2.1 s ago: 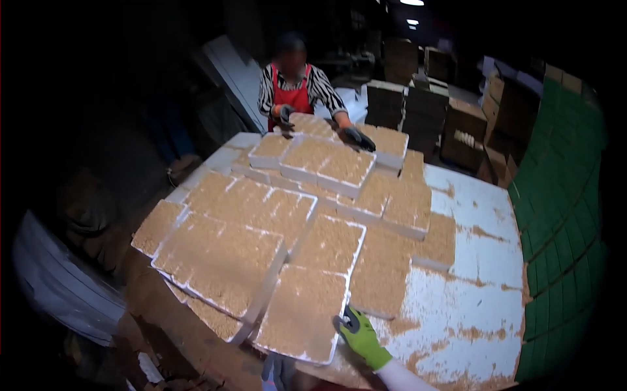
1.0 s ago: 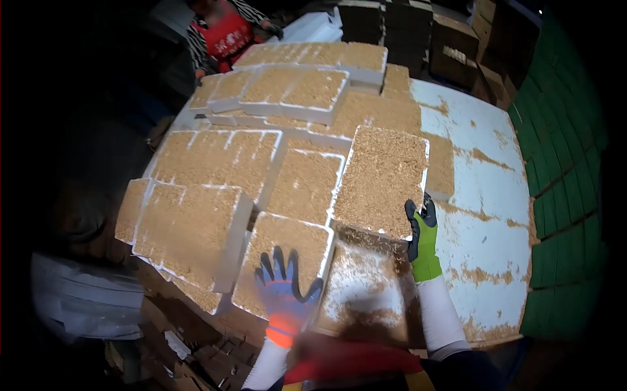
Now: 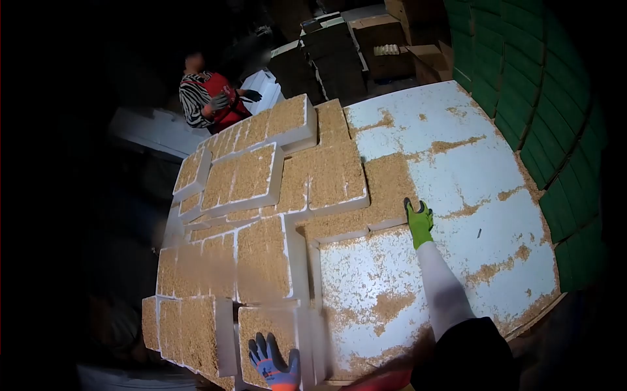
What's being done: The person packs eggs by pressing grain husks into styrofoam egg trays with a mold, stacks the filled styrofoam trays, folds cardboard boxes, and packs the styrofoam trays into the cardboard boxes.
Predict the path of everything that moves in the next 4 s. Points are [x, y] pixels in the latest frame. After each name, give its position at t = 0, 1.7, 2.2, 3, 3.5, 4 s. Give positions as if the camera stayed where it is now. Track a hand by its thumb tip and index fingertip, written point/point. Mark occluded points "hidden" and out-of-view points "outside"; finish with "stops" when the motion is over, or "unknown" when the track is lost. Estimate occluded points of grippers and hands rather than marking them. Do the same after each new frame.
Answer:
husk-filled styrofoam tray: [390, 191] [319, 166] stops
right hand: [404, 201]/[422, 202] [513, 252]/[527, 247] unknown

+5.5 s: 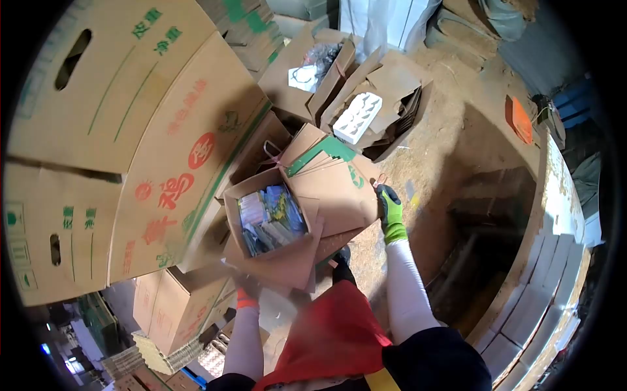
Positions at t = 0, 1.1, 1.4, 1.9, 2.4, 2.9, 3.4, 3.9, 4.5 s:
small cardboard box of leaflets: [266, 215] [322, 329] [351, 385] outside outside outside outside stops
small stack of cardboard sheets: [299, 244] [283, 299] [341, 348] outside outside outside outside outside outside
flattened green-and-brown cartons: [338, 181] [368, 380] outside outside outside outside outside outside outside
left hand: [229, 267]/[248, 260] [254, 298]/[273, 297] [322, 330]/[333, 332] outside outside outside/[431, 384] outside outside outside
right hand: [381, 191]/[379, 188] [352, 380]/[357, 375] outside outside outside outside outside outside outside

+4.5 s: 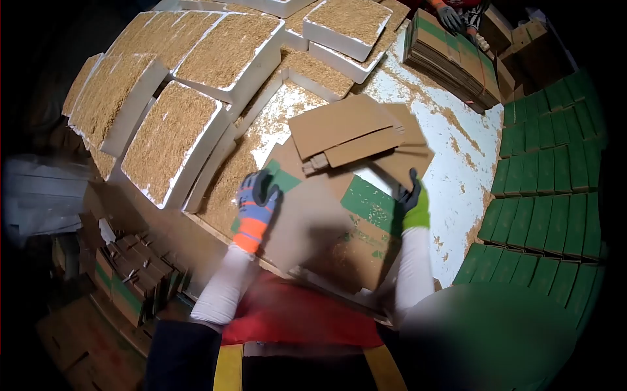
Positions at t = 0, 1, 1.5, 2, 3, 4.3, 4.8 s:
small stack of cardboard sheets: [361, 137] [396, 108] [394, 128] [405, 124] stops
flattened green-and-brown cartons: [323, 220] [315, 222] [282, 220] [282, 220] [282, 220] hidden hidden
bundle of flattened green-and-brown cartons: [127, 279] [127, 279] [127, 279] [127, 279] [120, 291] [312, 228] [304, 226]
plastic binding strap: hidden hidden hidden hidden [112, 289] [315, 242] [264, 251]
left hand: [280, 192]/[271, 174] [286, 239]/[263, 213] [363, 151]/[342, 126] [166, 291]/[165, 285] [144, 321]/[142, 316] [277, 255]/[283, 244] [227, 244]/[254, 248]
right hand: [414, 175]/[412, 171] [383, 181]/[385, 163] [361, 214]/[369, 202] [299, 229]/[307, 213] [122, 304]/[127, 292] [319, 316]/[342, 300] [309, 298]/[323, 275]

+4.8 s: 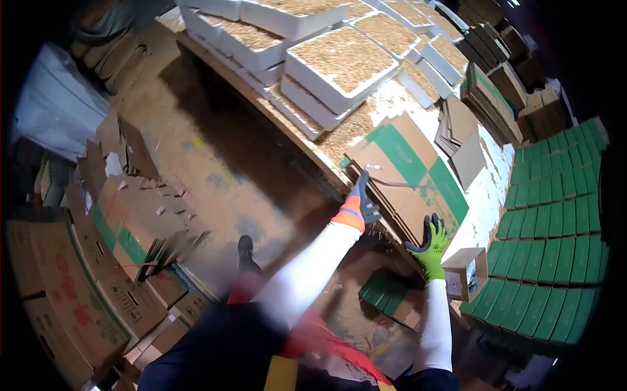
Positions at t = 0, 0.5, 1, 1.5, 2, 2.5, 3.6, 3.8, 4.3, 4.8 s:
bundle of flattened green-and-brown cartons: [407, 181] [389, 162] stops
left hand: [363, 169]/[368, 188] [254, 190]/[259, 195] [125, 243]/[126, 243] [116, 179]/[116, 177] [116, 169]/[115, 175] [118, 173]/[109, 182] [110, 157]/[105, 163] [113, 170]/[110, 178] [107, 155]/[106, 162] [108, 147]/[104, 153]
right hand: [406, 245]/[429, 217] [373, 200]/[404, 180] [297, 156]/[297, 156] [194, 104]/[198, 99] [126, 125]/[128, 124] [124, 134]/[130, 127] [134, 138]/[139, 145] [122, 139]/[123, 151] [124, 130]/[124, 136] [121, 138]/[124, 142]

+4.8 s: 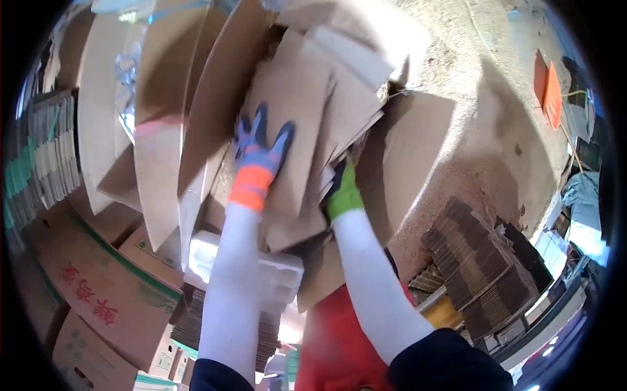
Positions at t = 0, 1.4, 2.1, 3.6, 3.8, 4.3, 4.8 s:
large stack of cardboard sheets: [299, 127] hidden outside outside stops
right hand: [341, 143]/[332, 138] outside outside outside outside outside outside

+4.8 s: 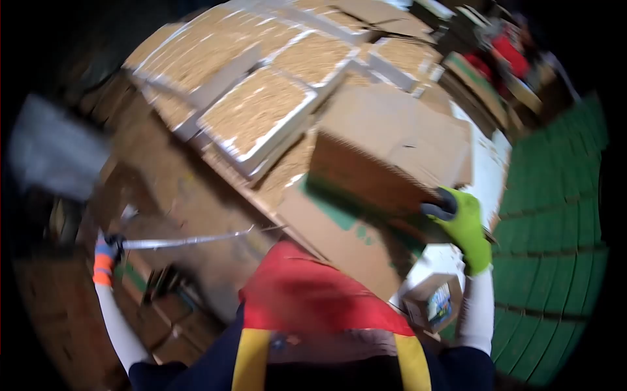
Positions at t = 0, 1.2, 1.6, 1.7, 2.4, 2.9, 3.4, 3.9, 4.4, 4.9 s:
husk-filled styrofoam tray: [257, 112] [257, 112] [257, 112] [257, 112] [257, 112] [257, 112] [257, 112] [257, 124] [304, 99] [391, 229]
green-and-brown cardboard box: [377, 191] [378, 224] [394, 233] [387, 232] [388, 231] [387, 249] [373, 234] [367, 232] [365, 231] [366, 258]
left hand: [115, 234]/[117, 239] [380, 268]/[390, 248] [344, 227]/[371, 204] [370, 246]/[385, 234] [377, 247]/[398, 219] [385, 241]/[381, 195] [324, 218]/[322, 187] [334, 216]/[322, 185] [332, 204]/[329, 182] [332, 201]/[332, 177]
right hand: [428, 208]/[440, 193] [415, 201]/[422, 184] [377, 161]/[384, 148] [428, 148]/[432, 114] [466, 209]/[479, 184] [452, 276]/[431, 263] [418, 264]/[436, 243] [305, 103]/[311, 115] [356, 92]/[363, 92] [436, 263]/[441, 253]

